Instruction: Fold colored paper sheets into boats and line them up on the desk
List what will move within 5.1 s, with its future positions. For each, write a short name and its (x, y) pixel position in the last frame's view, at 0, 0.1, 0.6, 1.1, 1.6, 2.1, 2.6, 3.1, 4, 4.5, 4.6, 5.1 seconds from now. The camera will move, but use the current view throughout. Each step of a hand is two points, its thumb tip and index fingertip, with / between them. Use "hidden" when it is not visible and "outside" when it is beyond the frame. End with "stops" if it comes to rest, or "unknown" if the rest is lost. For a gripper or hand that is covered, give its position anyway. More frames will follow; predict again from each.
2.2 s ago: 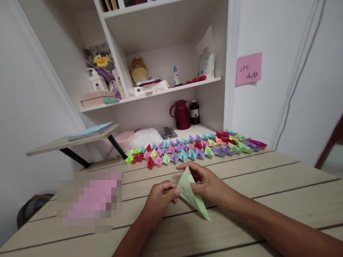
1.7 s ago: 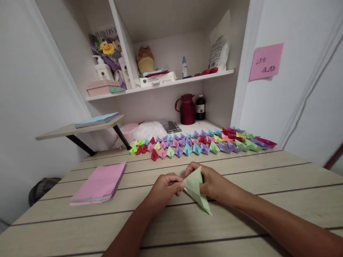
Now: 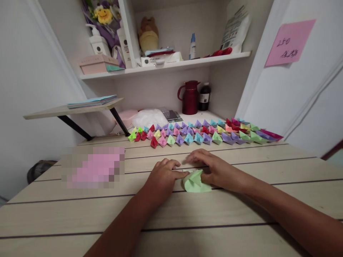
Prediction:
light green origami paper: (196, 183) (195, 183) (189, 179) (191, 176) (193, 184) (200, 192) (191, 186) (192, 186) (193, 183) (192, 181) stops
left hand: (175, 177)/(191, 175) (175, 176)/(191, 175) (178, 171)/(184, 163) (193, 182)/(186, 161) (192, 193)/(193, 177) (184, 175)/(188, 179) (183, 187)/(187, 181) (182, 186)/(186, 183) (186, 195)/(189, 182) (182, 176)/(185, 180) (181, 178)/(184, 179) (175, 178)/(180, 171)
right hand: (206, 177)/(187, 165) (206, 177)/(191, 174) (201, 175)/(187, 173) (195, 171)/(192, 169) (203, 178)/(188, 172) (195, 181)/(201, 183) (189, 175)/(192, 178) (206, 201)/(188, 183) (205, 183)/(198, 181) (195, 175)/(200, 178) (196, 175)/(199, 177) (198, 174)/(191, 168)

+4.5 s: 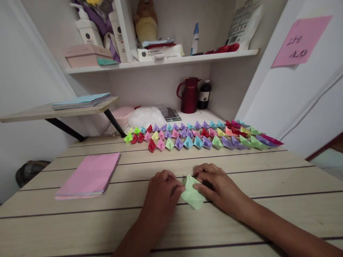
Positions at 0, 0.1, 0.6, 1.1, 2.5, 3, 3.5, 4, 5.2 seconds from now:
light green origami paper: (192, 193) (192, 193) (192, 191) (194, 190) (191, 203) (194, 213) (196, 214) (197, 182) (191, 190)
left hand: (182, 188)/(185, 191) (182, 189)/(184, 190) (175, 188)/(180, 180) (185, 192)/(193, 193) (189, 204)/(182, 179) (190, 209)/(186, 190) (190, 206)/(186, 201) (195, 184)/(189, 188) (187, 201)/(190, 185)
right hand: (196, 185)/(201, 189) (196, 186)/(199, 187) (198, 184)/(192, 178) (198, 181)/(197, 183) (194, 195)/(196, 193) (194, 200)/(195, 199) (194, 201)/(194, 197) (197, 192)/(191, 171) (200, 188)/(195, 194)

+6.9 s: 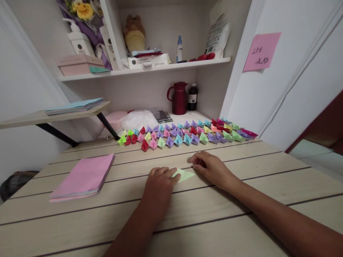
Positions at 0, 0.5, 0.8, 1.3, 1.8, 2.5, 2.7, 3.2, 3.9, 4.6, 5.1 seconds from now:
light green origami paper: (183, 175) (176, 178) (177, 177) (180, 176) (176, 180) (171, 157) (173, 155) (173, 158) (168, 164) (169, 167) (171, 175)
left hand: (174, 183)/(183, 179) (171, 182)/(179, 171) (176, 186)/(182, 180) (175, 180)/(179, 180) (172, 175)/(177, 179) (159, 163)/(164, 166) (154, 165)/(151, 154) (158, 166)/(158, 162) (172, 171)/(179, 176) (162, 174)/(164, 160) (162, 177)/(166, 163)
right hand: (195, 165)/(191, 164) (186, 178)/(182, 182) (185, 180)/(181, 181) (185, 180)/(179, 173) (182, 177)/(181, 177) (175, 158)/(178, 164) (176, 156)/(182, 162) (182, 156)/(184, 160) (176, 163)/(175, 167) (175, 166)/(171, 166) (182, 172)/(176, 173)

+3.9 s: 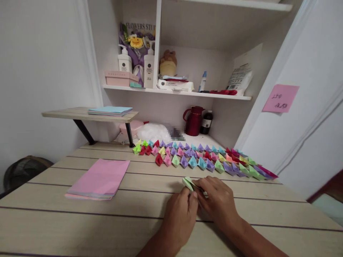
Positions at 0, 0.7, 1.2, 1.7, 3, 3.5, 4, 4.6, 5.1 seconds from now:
light green origami paper: (189, 184) (187, 188) (187, 197) (186, 200) (189, 202) (187, 202) stops
left hand: (193, 193)/(198, 202) (180, 194)/(181, 179) (178, 198)/(182, 183) (178, 200)/(183, 196) (187, 211)/(188, 201) (181, 197)/(183, 201) (180, 196)/(177, 197) (177, 195)/(182, 189) (181, 199)/(186, 201)
right hand: (198, 186)/(196, 190) (196, 189)/(191, 188) (199, 197)/(193, 197) (198, 200)/(187, 194) (196, 205)/(189, 198) (192, 197)/(192, 200) (190, 194)/(190, 195) (191, 195)/(184, 195) (187, 194)/(182, 186)

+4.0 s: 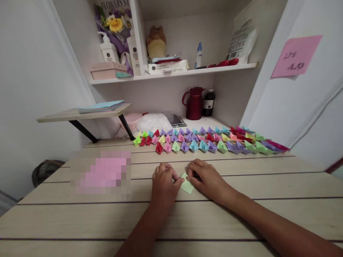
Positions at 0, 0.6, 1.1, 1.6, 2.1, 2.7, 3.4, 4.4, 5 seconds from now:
light green origami paper: (186, 184) (184, 183) (185, 184) (187, 186) (188, 189) (186, 168) (189, 172) (191, 178) (190, 187)
left hand: (180, 180)/(177, 181) (176, 179)/(181, 173) (181, 183)/(186, 184) (183, 185)/(182, 180) (185, 186)/(183, 184) (190, 178)/(187, 170) (181, 173)/(187, 171) (181, 176)/(187, 179) (182, 190)/(190, 189)
right hand: (189, 177)/(190, 178) (190, 178)/(184, 179) (187, 178)/(182, 171) (188, 181)/(188, 179) (189, 186)/(189, 183) (191, 165)/(193, 168) (195, 170)/(191, 172) (198, 175)/(191, 178) (197, 193)/(190, 189)

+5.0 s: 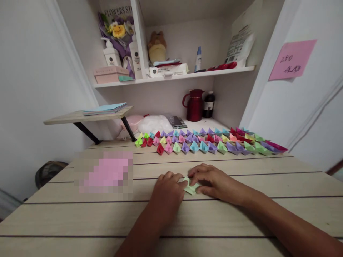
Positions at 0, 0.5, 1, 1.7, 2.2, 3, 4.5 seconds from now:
light green origami paper: (191, 186) (188, 182) (186, 180) (185, 181) (188, 181) (183, 183) (188, 168)
left hand: (184, 190)/(191, 188) (180, 186)/(185, 185) (181, 180)/(181, 184) (181, 181)/(178, 182) (182, 183)/(189, 180) (185, 192)/(186, 179) (187, 170)/(185, 173)
right hand: (197, 192)/(190, 188) (194, 192)/(189, 186) (189, 180)/(191, 181) (190, 180)/(185, 180) (195, 179)/(196, 182) (190, 183)/(184, 183) (190, 167)/(191, 173)

